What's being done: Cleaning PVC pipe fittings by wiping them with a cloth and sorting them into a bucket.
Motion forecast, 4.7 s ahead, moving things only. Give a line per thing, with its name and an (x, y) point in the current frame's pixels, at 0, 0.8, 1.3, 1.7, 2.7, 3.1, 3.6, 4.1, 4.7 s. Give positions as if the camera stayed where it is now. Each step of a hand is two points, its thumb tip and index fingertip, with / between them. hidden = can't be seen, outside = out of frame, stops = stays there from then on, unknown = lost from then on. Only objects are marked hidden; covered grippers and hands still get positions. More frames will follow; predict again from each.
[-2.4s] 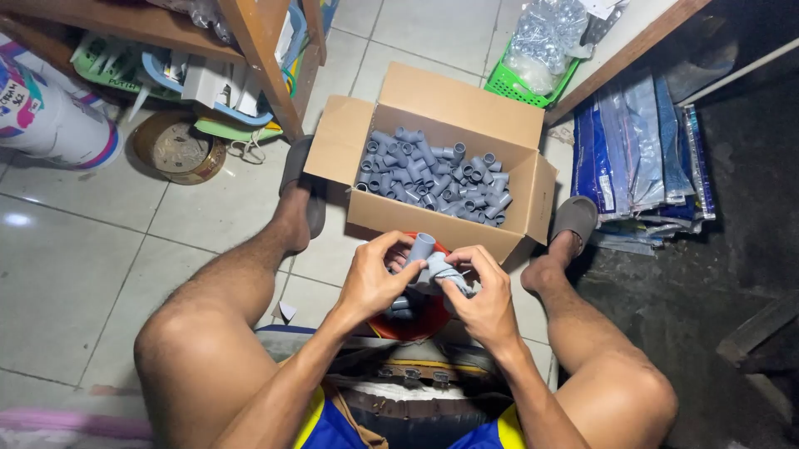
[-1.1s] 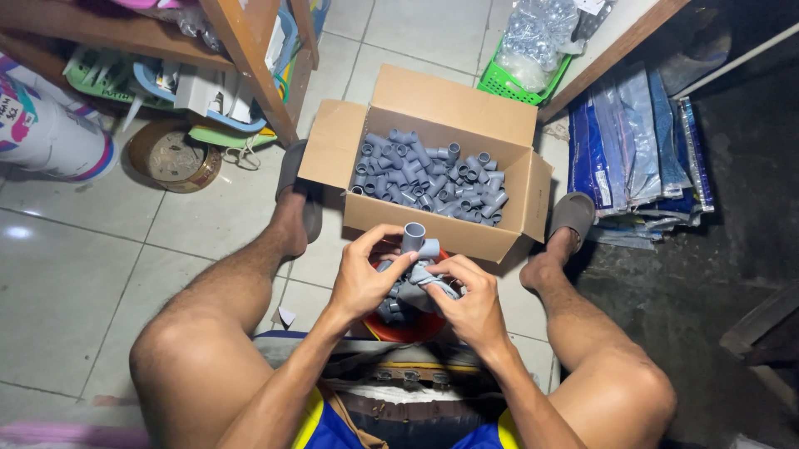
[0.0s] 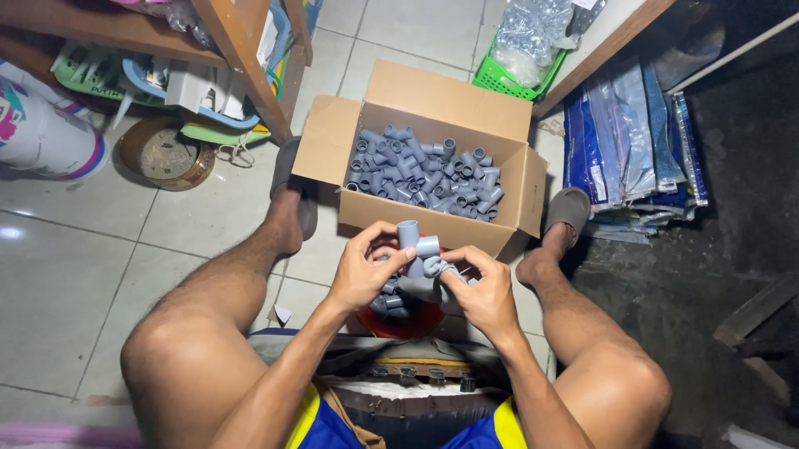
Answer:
gray PVC tee fitting: (413, 244) (415, 245) (417, 246) (430, 264) (419, 246) (427, 260) (425, 271) (411, 250) (425, 250)
light gray-blue cloth: (431, 277) (431, 276) (436, 280) (452, 271) (438, 274) (450, 278) (453, 270) (430, 266) (437, 269)
left hand: (413, 253)/(406, 236) (416, 254)/(406, 237) (416, 257)/(409, 241) (427, 276)/(424, 255) (415, 254)/(406, 235) (424, 266)/(423, 243) (424, 284)/(422, 259) (415, 257)/(406, 241) (281, 248)/(274, 233)
right hand: (443, 275)/(440, 260) (442, 276)/(441, 264) (441, 284)/(436, 270) (458, 269)/(449, 253) (449, 271)/(445, 256) (454, 270)/(445, 254) (450, 271)/(445, 254) (428, 273)/(433, 256) (430, 272)/(441, 257)

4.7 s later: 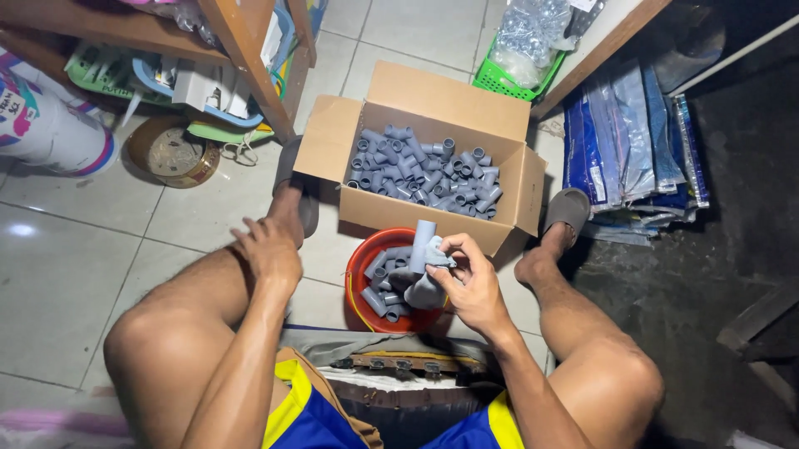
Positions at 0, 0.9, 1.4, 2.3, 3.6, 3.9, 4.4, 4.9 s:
gray PVC tee fitting: (423, 247) (433, 250) (432, 250) (427, 254) (439, 238) (441, 244) (437, 243) (438, 236)
light gray-blue cloth: (434, 266) (442, 271) (440, 272) (436, 276) (440, 271) (458, 273) (463, 255) (446, 259)
left hand: (284, 245)/(277, 231) (267, 253)/(260, 250) (272, 254)/(266, 249) (277, 256)/(268, 247) (430, 243)/(439, 220) (434, 250)/(447, 226) (436, 254)/(440, 229) (433, 250)/(437, 227)
right hand: (428, 269)/(439, 254) (437, 272)/(450, 258) (436, 272)/(450, 260) (433, 277)/(445, 264) (457, 265)/(464, 253) (470, 267)/(472, 249) (457, 260)/(461, 246) (467, 260)/(438, 262)

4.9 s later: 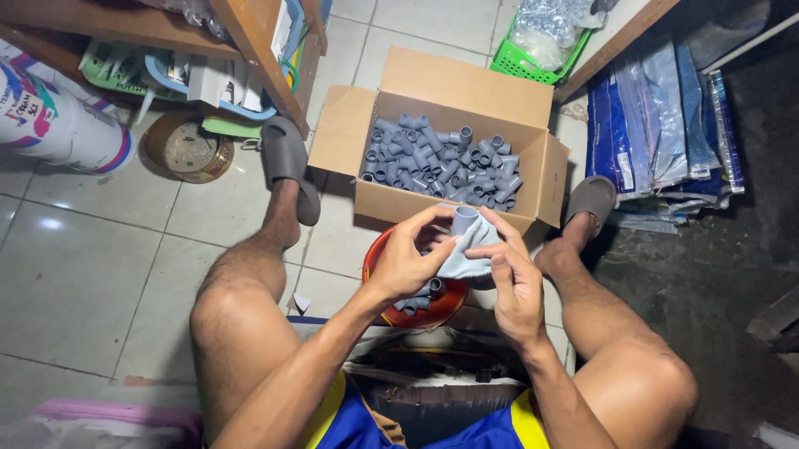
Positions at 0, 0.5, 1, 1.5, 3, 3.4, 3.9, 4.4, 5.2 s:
gray PVC tee fitting: (462, 227) (475, 237) (480, 252) (473, 243) (449, 227) (450, 238) (453, 229) (472, 253) (461, 250)
light gray-blue cloth: (472, 252) (488, 252) (492, 246) (495, 248) (495, 240) (462, 226) (465, 238) (491, 242) (478, 235)
left hand: (456, 241)/(461, 217) (469, 252)/(476, 221) (464, 258)/(476, 236) (464, 269)/(461, 230) (457, 240)/(455, 214) (450, 253)/(457, 231) (462, 260)/(453, 235) (467, 272)/(470, 244) (462, 260)/(464, 235)
right hand: (495, 254)/(463, 255) (482, 254)/(494, 232) (491, 253)/(484, 235) (500, 251)/(493, 235) (532, 234)/(517, 222) (462, 247)/(457, 215) (472, 258)/(487, 214) (518, 249)/(493, 219) (509, 243)/(491, 220)

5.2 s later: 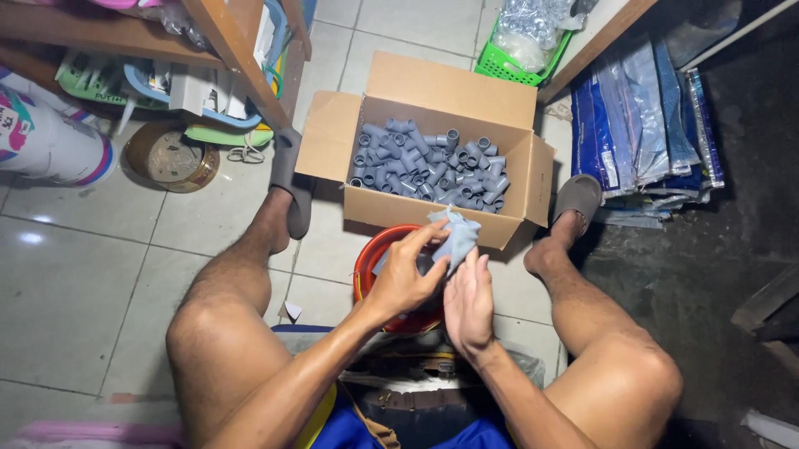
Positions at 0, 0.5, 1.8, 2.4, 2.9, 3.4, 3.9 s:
gray PVC tee fitting: (446, 249) (466, 254) (424, 236) (447, 237) (444, 257) (438, 241) (444, 261)
light gray-blue cloth: (461, 234) (465, 227) (435, 221) (460, 235) (419, 292) (438, 271) (430, 293)
left hand: (447, 260)/(448, 234) (456, 270)/(460, 245) (433, 247)/(428, 218) (436, 246)/(444, 225) (428, 254)/(444, 248) (445, 259)/(429, 228) (423, 270)/(442, 241)
right hand: (491, 241)/(474, 219) (509, 243)/(469, 217) (403, 288)/(433, 233) (425, 256)/(446, 226) (426, 283)/(418, 278) (443, 268)/(447, 253) (441, 283)/(437, 269)

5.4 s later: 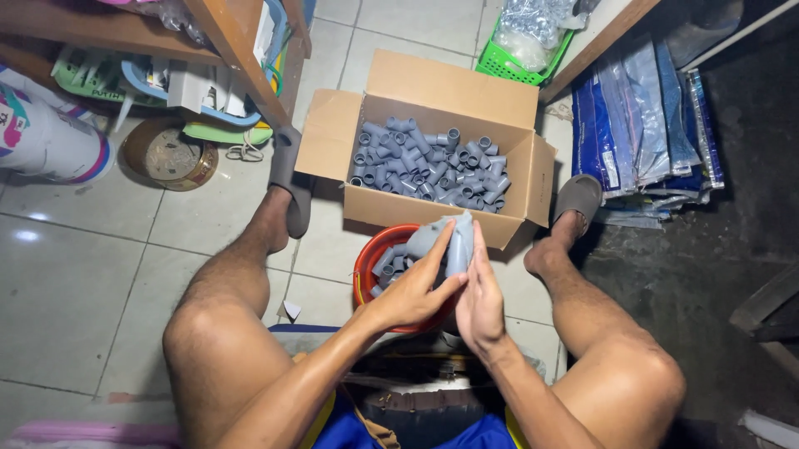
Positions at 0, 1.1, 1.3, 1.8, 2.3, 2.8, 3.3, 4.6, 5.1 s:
gray PVC tee fitting: (458, 253) (460, 244) (463, 257) (470, 256) (429, 220) (443, 230) (426, 235) (409, 229) (424, 234)
light gray-blue cloth: (439, 234) (475, 265) (466, 281) (439, 232) (451, 243) (469, 247) (469, 249) (456, 255) (457, 265)
left hand: (462, 281)/(453, 224) (463, 243)/(472, 217) (475, 257)/(484, 229) (487, 283)/(476, 226) (434, 227)/(435, 201) (452, 246)/(443, 207) (453, 256)/(435, 219) (424, 229)/(416, 220) (430, 246)/(429, 226)
right hand: (480, 253)/(477, 221) (495, 261)/(474, 236) (492, 266)/(461, 247) (511, 261)/(466, 239) (446, 251)/(458, 226) (466, 249)/(471, 242) (489, 245)/(488, 232) (455, 252)/(465, 239) (445, 255)/(454, 241)

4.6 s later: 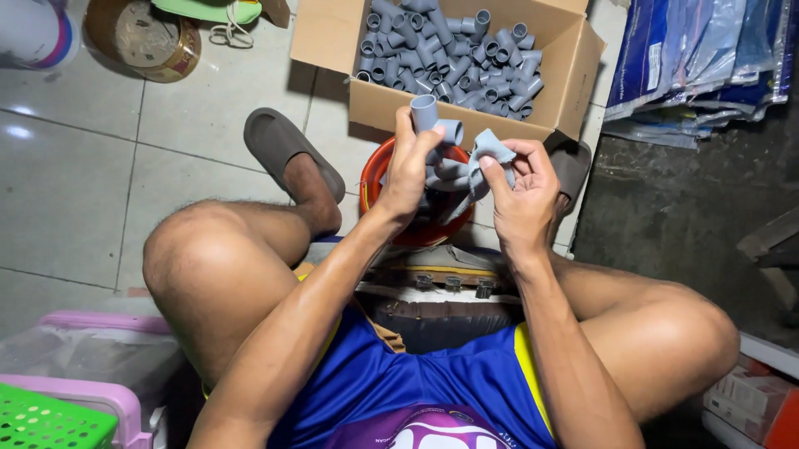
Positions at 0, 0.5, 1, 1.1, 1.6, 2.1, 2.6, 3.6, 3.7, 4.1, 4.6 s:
gray PVC tee fitting: (432, 125) (450, 132) (450, 148) (453, 159) (443, 144) (454, 130) (452, 154) (439, 137) (445, 140) (459, 136) (465, 122)
light gray-blue cloth: (484, 160) (484, 172) (475, 181) (481, 187) (467, 174) (487, 159) (473, 177) (464, 166) (470, 167) (491, 159) (494, 158)
left hand: (451, 125)/(440, 115) (457, 147)/(457, 122) (455, 163)/(456, 135) (470, 184)/(464, 141) (454, 169)/(445, 129) (459, 149)/(457, 113) (461, 190)/(458, 136) (449, 147)/(446, 130) (458, 151)/(453, 125) (470, 160)/(472, 118) (456, 125)/(463, 132)
right hand: (483, 156)/(497, 141) (471, 160)/(484, 142) (464, 171)/(483, 163) (466, 178)/(476, 169) (451, 184)/(466, 156) (472, 159)/(486, 143) (464, 174)/(500, 139) (467, 174)/(470, 153) (471, 173)/(469, 157) (486, 156)/(481, 159) (488, 154)/(489, 149)

